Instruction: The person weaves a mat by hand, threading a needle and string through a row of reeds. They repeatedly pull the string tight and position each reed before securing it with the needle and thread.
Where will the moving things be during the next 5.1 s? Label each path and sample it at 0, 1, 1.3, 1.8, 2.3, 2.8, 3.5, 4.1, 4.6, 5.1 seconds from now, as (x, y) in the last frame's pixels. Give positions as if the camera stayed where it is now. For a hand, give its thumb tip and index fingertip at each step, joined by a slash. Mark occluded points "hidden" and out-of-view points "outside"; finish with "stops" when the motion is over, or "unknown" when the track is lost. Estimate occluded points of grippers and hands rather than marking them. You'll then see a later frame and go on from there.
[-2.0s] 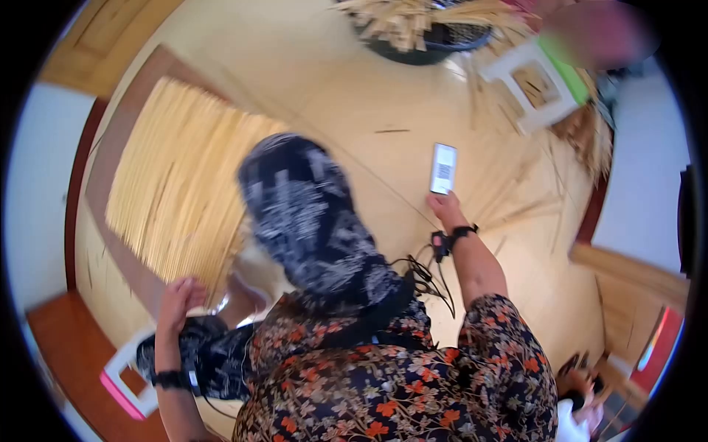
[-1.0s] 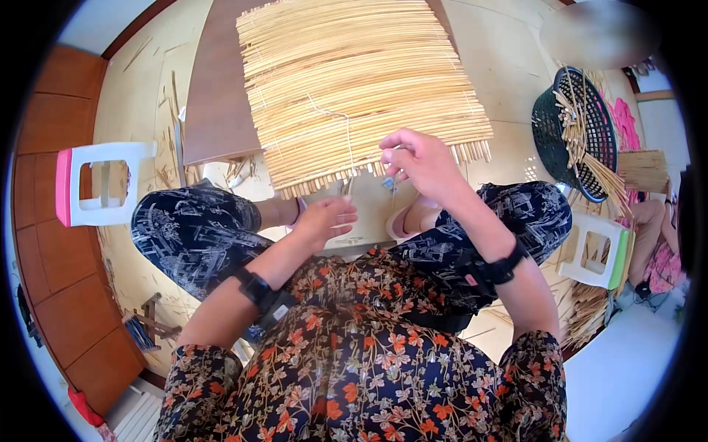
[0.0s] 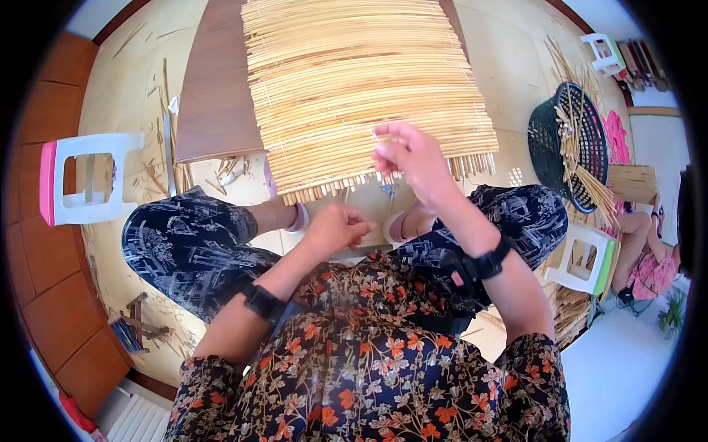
woven reed mat: (365, 94) (563, 16) hidden hidden hidden hidden hidden hidden hidden hidden
needle with white string: (376, 141) (526, 225) hidden hidden hidden hidden hidden hidden hidden hidden
left hand: (363, 219)/(358, 217) (392, 63)/outside unknown
right hand: (380, 143)/(377, 144) (530, 208)/(517, 196) unknown

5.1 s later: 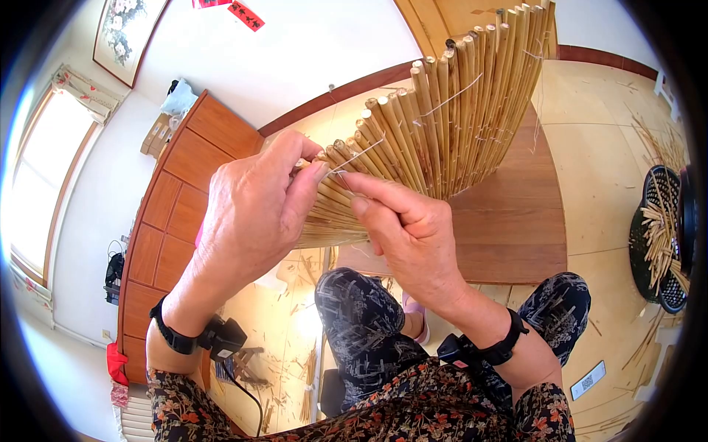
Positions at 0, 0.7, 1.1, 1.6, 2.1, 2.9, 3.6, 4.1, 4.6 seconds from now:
woven reed mat: (426, 141) (438, 155) (458, 263) (440, 278) (431, 278) (437, 279) (434, 284) (428, 285) (395, 301)
needle with white string: (343, 181) (353, 213) (417, 351) hidden hidden hidden hidden (395, 303) (390, 323)
left hand: (317, 166)/(308, 159) (334, 206)/(318, 199) (408, 326)/(391, 309) (410, 342)/(392, 320) (403, 336)/(392, 325) (415, 343)/(395, 321) (417, 343)/(396, 322) (387, 323)/(377, 315) (377, 338)/(371, 335)
right hand: (359, 202)/(348, 181) (365, 227)/(357, 211) (426, 326)/(420, 325) (432, 344)/(429, 337) (441, 339)/(420, 337) (432, 349)/(432, 333) (436, 333)/(425, 323) (446, 380)/(440, 365) (394, 327)/(403, 326)

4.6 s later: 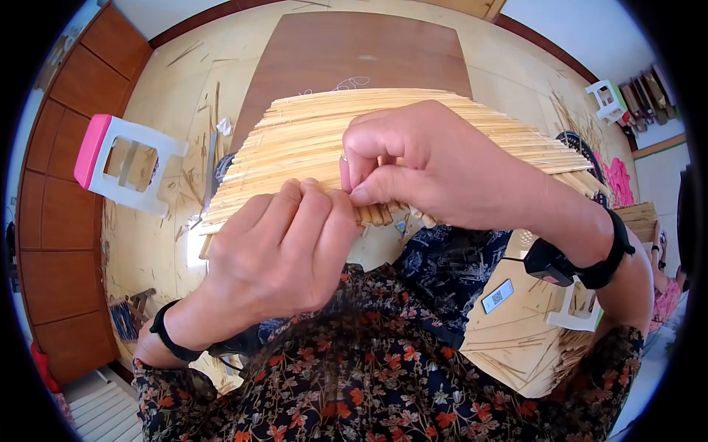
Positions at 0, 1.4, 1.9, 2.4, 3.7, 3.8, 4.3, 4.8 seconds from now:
woven reed mat: (354, 144) (353, 155) (332, 169) (328, 167) (319, 162) (313, 157) (294, 32) (193, 26)
needle with white string: (346, 177) (355, 67) (360, 182) (338, 222) (336, 200) (338, 195) outside outside
left hand: (325, 206)/(317, 201) (298, 205)/(301, 185) (301, 221)/(301, 212) (301, 216)/(301, 208) (302, 211)/(302, 196) (304, 202)/(302, 186) (235, 15)/outside outside
right hand: (359, 178)/(364, 183) (366, 1)/(377, 19) (364, 146)/(378, 154) (374, 222)/(362, 217) (350, 181)/(340, 185) (357, 174)/(360, 178) outside outside

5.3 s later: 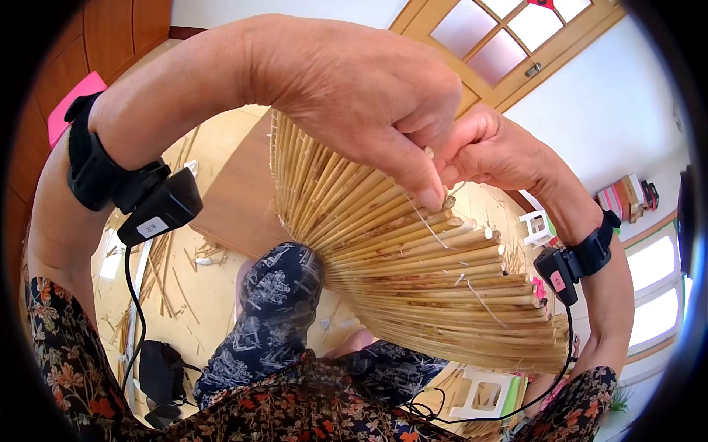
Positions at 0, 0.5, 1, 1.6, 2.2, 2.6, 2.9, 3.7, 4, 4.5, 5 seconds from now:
woven reed mat: (404, 254) (396, 257) (391, 253) (397, 239) (397, 247) (402, 245) (401, 250) (363, 304) (276, 298) (265, 310) (278, 311)
needle with white string: hidden hidden hidden hidden hidden hidden hidden (397, 229) (310, 331) (273, 336) (283, 329)
left hand: (435, 223)/(406, 180) (411, 218)/(369, 163) (413, 209)/(370, 157) (432, 222)/(398, 167) (434, 222)/(383, 151) (434, 218)/(390, 150) (406, 200)/(372, 138) (316, 348)/(276, 276) (264, 371)/(229, 299) (268, 378)/(232, 311) (277, 369)/(245, 307)
right hand: (442, 168)/(422, 169) (428, 166)/(410, 170) (421, 163)/(403, 169) (422, 167)/(399, 166) (428, 167)/(409, 175) (424, 163)/(408, 166) (427, 160)/(412, 165) (423, 213)/(430, 218) (346, 312)/(348, 312) (304, 329)/(307, 323) (316, 308)/(317, 302)

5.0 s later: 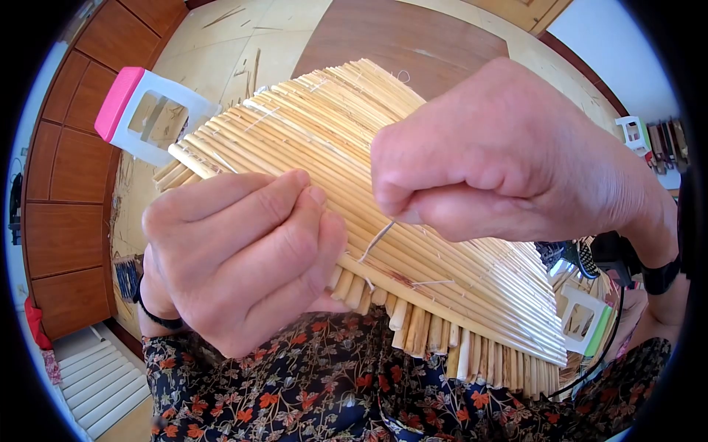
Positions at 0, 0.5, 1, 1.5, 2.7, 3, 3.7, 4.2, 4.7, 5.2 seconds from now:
woven reed mat: (371, 215) (494, 226) (461, 119) (441, 99) (482, 188) (454, 211) (450, 225) (453, 192) (420, 132) (425, 119)
needle with white string: (377, 240) (446, 122) hidden hidden hidden hidden (406, 155) hidden hidden hidden
left hand: (371, 293)/(328, 216) (409, 168)/(370, 91) (457, 64)/(406, 7) (476, 50)/outside (413, 158)/(380, 74) (358, 182)/(334, 110) (354, 192)/(325, 122) (382, 140)/(346, 80) (424, 88)/(382, 29) (435, 59)/(391, 7)
right hand: (421, 206)/(423, 198) (461, 92)/(450, 104) (476, 4)/(457, 15) (480, 3)/(468, 11) (475, 95)/(445, 105) (444, 122)/(415, 134) (433, 140)/(411, 140) (445, 80)/(417, 90) (450, 29)/(435, 33) (456, 25)/(438, 27)

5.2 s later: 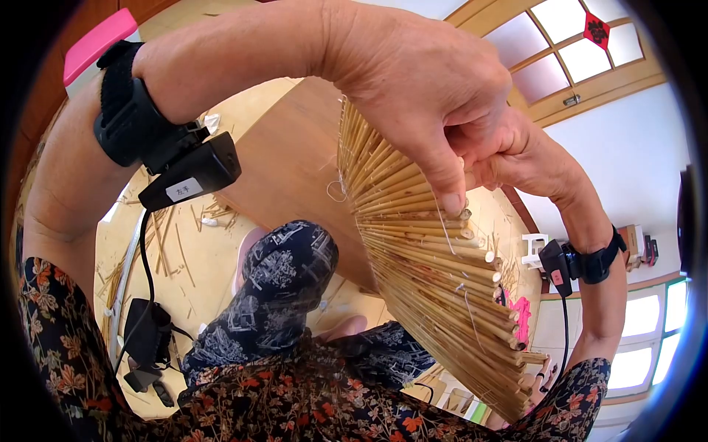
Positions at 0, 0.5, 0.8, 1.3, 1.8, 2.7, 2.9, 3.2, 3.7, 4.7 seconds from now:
woven reed mat: (431, 265) (434, 261) (439, 249) (456, 243) (453, 248) (506, 270) (511, 272) (520, 281) (525, 288) (515, 289)
left hand: (458, 223)/(447, 164) (452, 227)/(441, 174) (455, 196)/(443, 149) (464, 200)/(448, 136) (455, 177)/(478, 99) (480, 330)/(530, 291) (488, 321)/(538, 285) (495, 304)/(546, 285) (524, 256)/(574, 226) (561, 228)/(569, 166)
right hand: (459, 178)/(444, 172) (463, 182)/(448, 181) (475, 172)/(460, 166) (484, 173)/(482, 173) (480, 171)/(476, 175) (558, 259)/(557, 251) (554, 279)/(553, 270) (548, 301)/(554, 295) (575, 317)/(561, 267) (606, 238)/(595, 228)

